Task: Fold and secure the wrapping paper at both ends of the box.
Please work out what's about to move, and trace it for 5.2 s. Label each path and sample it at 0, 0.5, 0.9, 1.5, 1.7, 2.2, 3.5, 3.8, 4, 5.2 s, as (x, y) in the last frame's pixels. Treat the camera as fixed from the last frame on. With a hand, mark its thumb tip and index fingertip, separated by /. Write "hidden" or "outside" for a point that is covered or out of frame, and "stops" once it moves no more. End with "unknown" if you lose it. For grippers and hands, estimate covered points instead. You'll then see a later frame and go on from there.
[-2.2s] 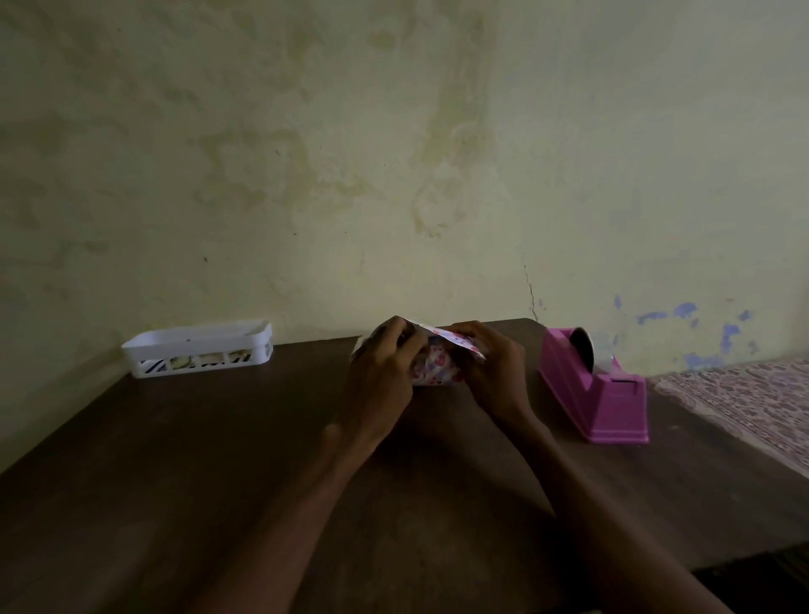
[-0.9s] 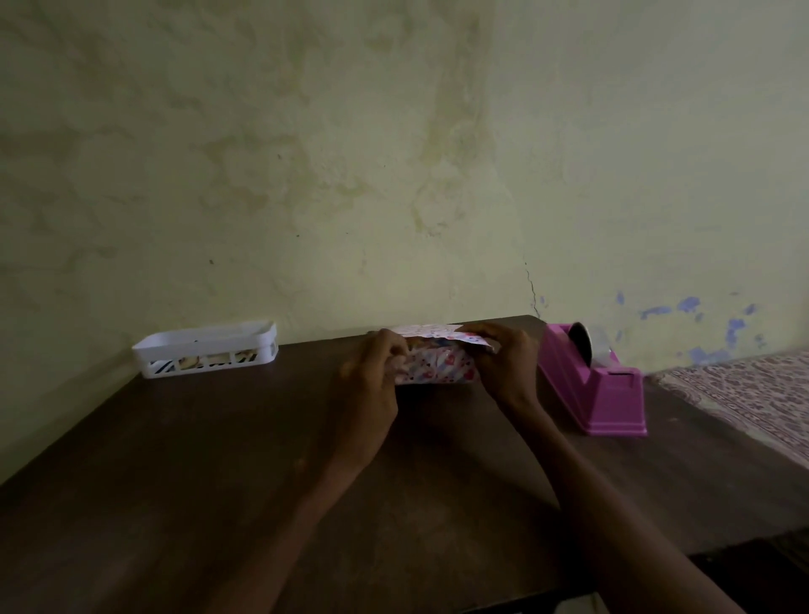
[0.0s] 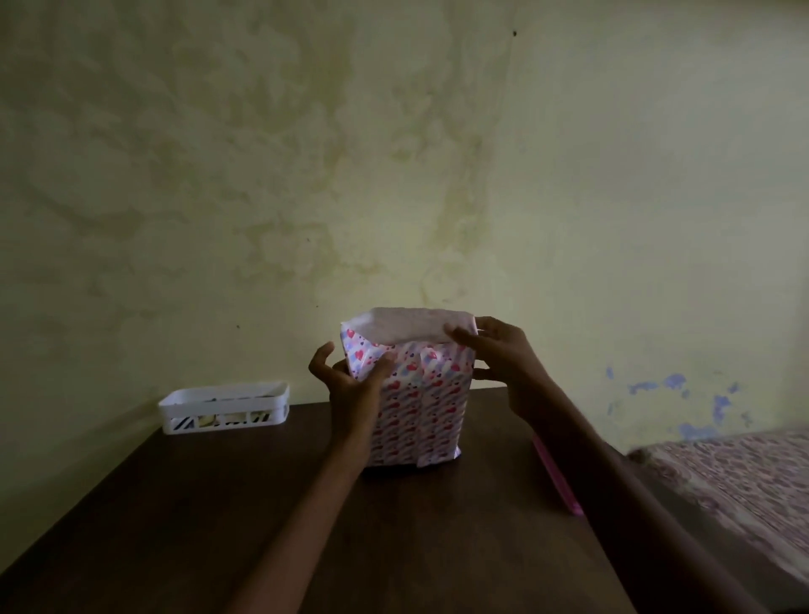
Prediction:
box wrapped in heart-patterned paper: (411, 390) (416, 388) (408, 388) (400, 389) (405, 390) (417, 397) (405, 401) (407, 403) stops
left hand: (393, 355)/(336, 343) (398, 356)/(341, 345) (390, 358)/(331, 349) (381, 356)/(325, 346) (384, 360)/(331, 350) (397, 375)/(342, 358) (353, 366)/(353, 368) (405, 400)/(405, 399) (413, 385)/(412, 389) (418, 389)/(413, 375)
right hand: (452, 327)/(453, 327) (473, 364)/(463, 353) (455, 375)/(449, 350) (443, 374)/(442, 353) (443, 365)/(443, 351) (459, 369)/(454, 361) (421, 388)/(432, 368) stops

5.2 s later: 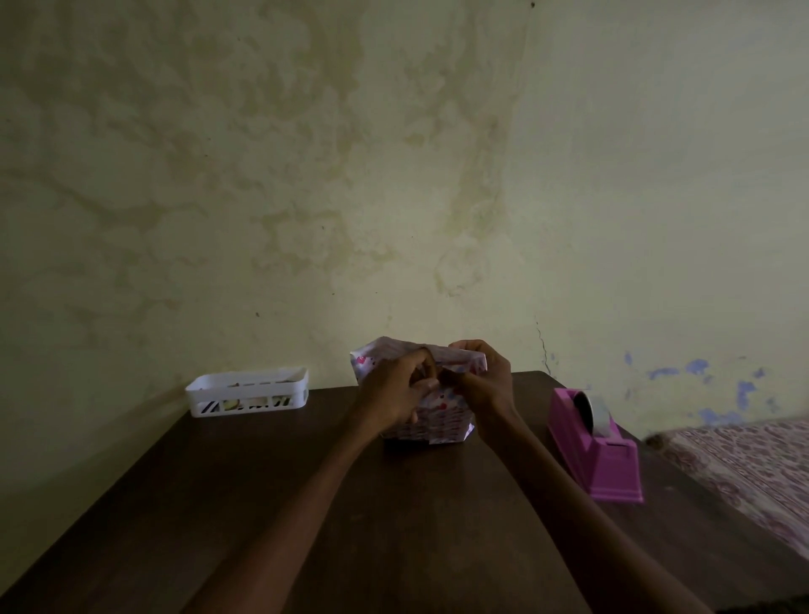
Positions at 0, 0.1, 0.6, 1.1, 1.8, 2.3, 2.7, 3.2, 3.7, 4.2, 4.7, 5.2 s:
box wrapped in heart-patterned paper: (426, 395) (426, 395) (427, 395) (428, 395) (428, 396) (429, 390) (449, 390) (492, 394) (499, 399) (513, 406) (507, 409) (503, 412)
pink tape dispenser: (597, 446) (597, 446) (597, 446) (597, 446) (597, 446) (597, 446) (597, 446) (597, 446) (597, 446) (609, 453) (611, 451) (618, 462)
left hand: (434, 376)/(429, 363) (434, 376)/(431, 365) (427, 369)/(416, 358) (420, 372)/(406, 356) (420, 384)/(388, 357) (431, 379)/(375, 367) (453, 383)/(391, 366) (495, 390)/(433, 370) (504, 397)/(439, 378) (514, 407)/(449, 386) (508, 411)/(443, 388) (504, 412)/(439, 391)
right hand: (440, 375)/(450, 359) (441, 376)/(451, 360) (440, 373)/(450, 359) (437, 376)/(450, 362) (440, 377)/(452, 362) (449, 373)/(460, 357) (465, 373)/(481, 355) (511, 385)/(526, 365) (561, 377)/(560, 356) (617, 434)/(620, 445) (605, 439)/(604, 438) (589, 435)/(600, 436)

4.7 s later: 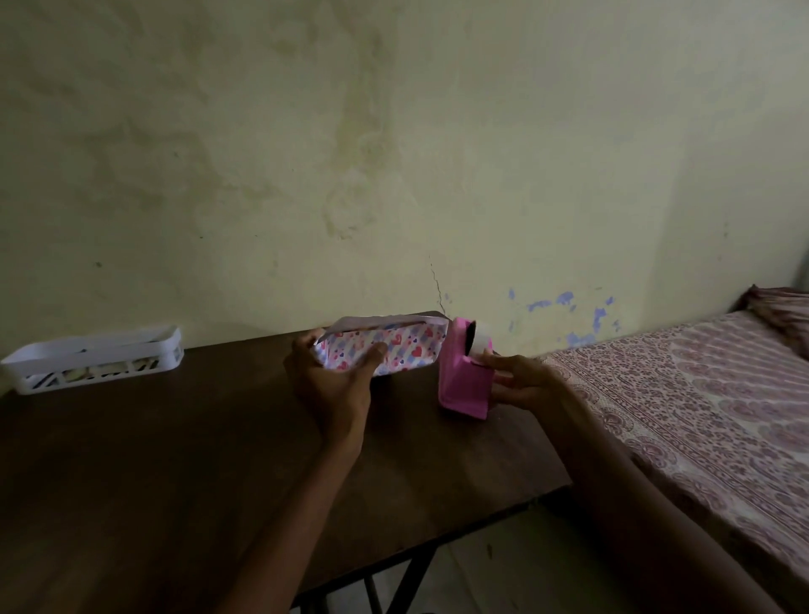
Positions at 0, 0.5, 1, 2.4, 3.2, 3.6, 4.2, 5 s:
pink tape dispenser: (465, 372) (460, 381) (439, 405) stops
left hand: (383, 347)/(317, 331) (378, 349)/(313, 334) (380, 351)/(316, 335) (376, 347)/(311, 332) (369, 357)/(320, 339) stops
right hand: (476, 365)/(476, 364) (463, 362)/(474, 362) (474, 358)/(473, 354) (408, 353)/(403, 351) (396, 335)/(395, 325) (391, 336)/(396, 325) (387, 330)/(401, 323) (395, 335)/(400, 328)

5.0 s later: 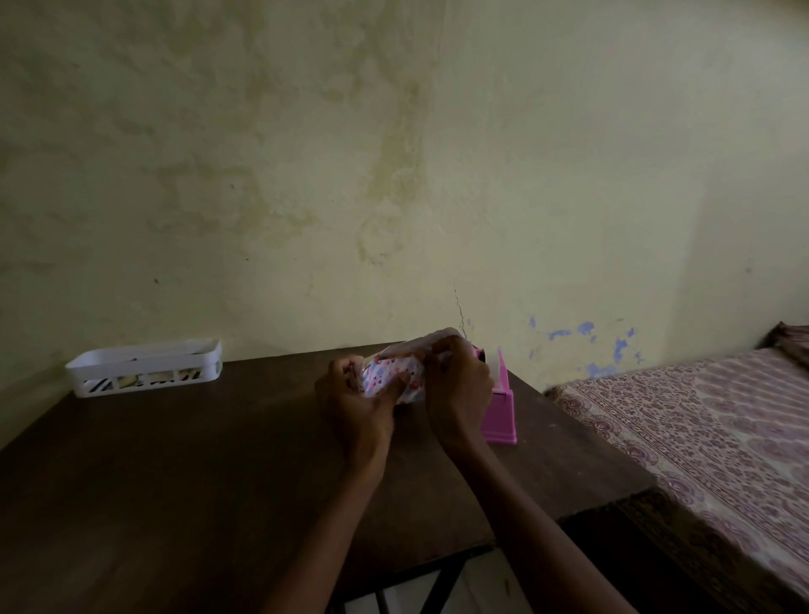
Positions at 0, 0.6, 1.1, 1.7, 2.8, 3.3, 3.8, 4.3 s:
box wrapped in heart-patterned paper: (407, 367) (406, 365) (405, 358) (360, 357) (359, 362) stops
left hand: (403, 378)/(360, 361) (398, 377)/(354, 357) (383, 361)/(347, 346) (324, 347)/(282, 328) (362, 364)/(340, 317) (358, 368)/(338, 326) stops
right hand: (430, 355)/(434, 348) (420, 356)/(438, 342) (415, 375)/(496, 311) (385, 384)/(426, 309) (369, 393)/(409, 314) (364, 395)/(406, 317) stops

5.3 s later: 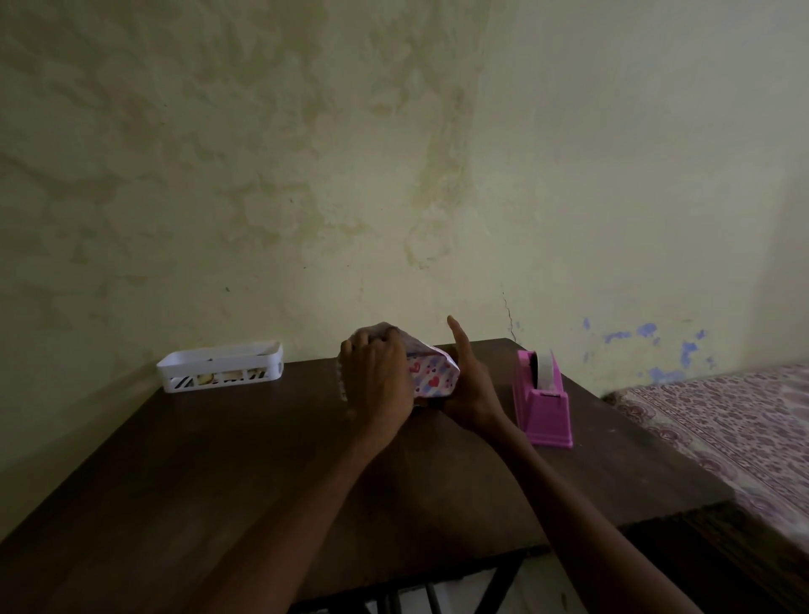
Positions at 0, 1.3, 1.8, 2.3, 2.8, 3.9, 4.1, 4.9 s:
left hand: (410, 361)/(392, 327) (412, 377)/(400, 328) (414, 332)/(408, 324) (404, 333)/(348, 287) (411, 386)/(371, 320) (413, 383)/(370, 332) (411, 383)/(368, 334) (406, 382)/(367, 336)
right hand: (415, 395)/(454, 317) (415, 397)/(452, 322) (421, 391)/(443, 325) (428, 382)/(444, 325) (439, 382)/(454, 328) (458, 363)/(449, 354) (456, 359)/(446, 353) (439, 355)/(434, 351)

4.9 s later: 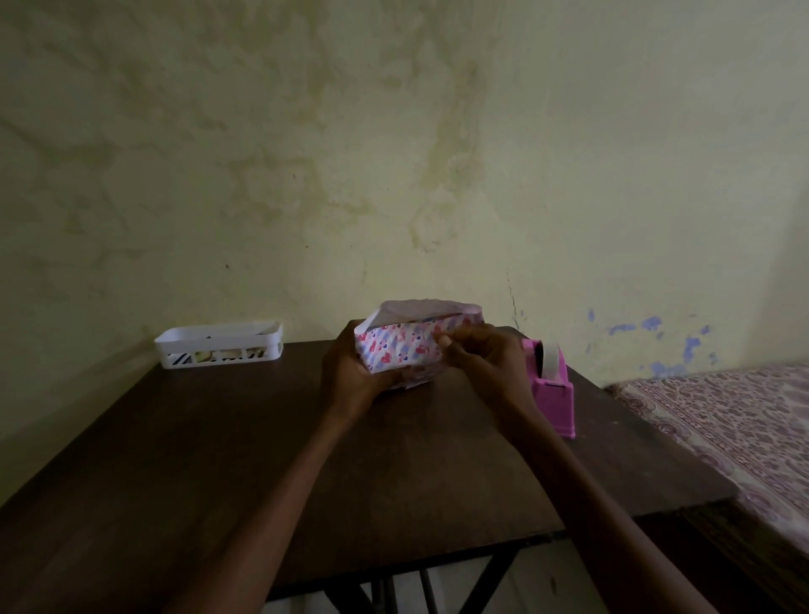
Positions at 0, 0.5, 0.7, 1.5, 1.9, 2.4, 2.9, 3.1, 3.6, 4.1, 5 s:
box wrapped in heart-patterned paper: (413, 341) (416, 344) (417, 354) (400, 345) (388, 332) (388, 328) (426, 380) (406, 391) (413, 403) stops
piece of clear tape: (439, 338) (435, 350) (434, 361) hidden hidden hidden hidden hidden (444, 389) (448, 395) (445, 382)
left hand: (409, 367)/(370, 318) (415, 368)/(373, 325) (413, 378)/(372, 337) (391, 355)/(348, 306) (444, 309)/(439, 291) (454, 301)/(449, 286) (424, 399)/(416, 356) (414, 416)/(417, 387) (443, 389)/(442, 376) (444, 398)/(444, 393) (434, 381)/(437, 383)
right hand: (444, 340)/(440, 336) (444, 352)/(437, 346) (444, 363)/(435, 356) (424, 364)/(458, 310) (424, 344)/(458, 292) (429, 346)/(461, 292) (440, 405)/(458, 349) (445, 437)/(447, 373) (485, 430)/(447, 398) (477, 425)/(445, 393) (466, 386)/(458, 371)

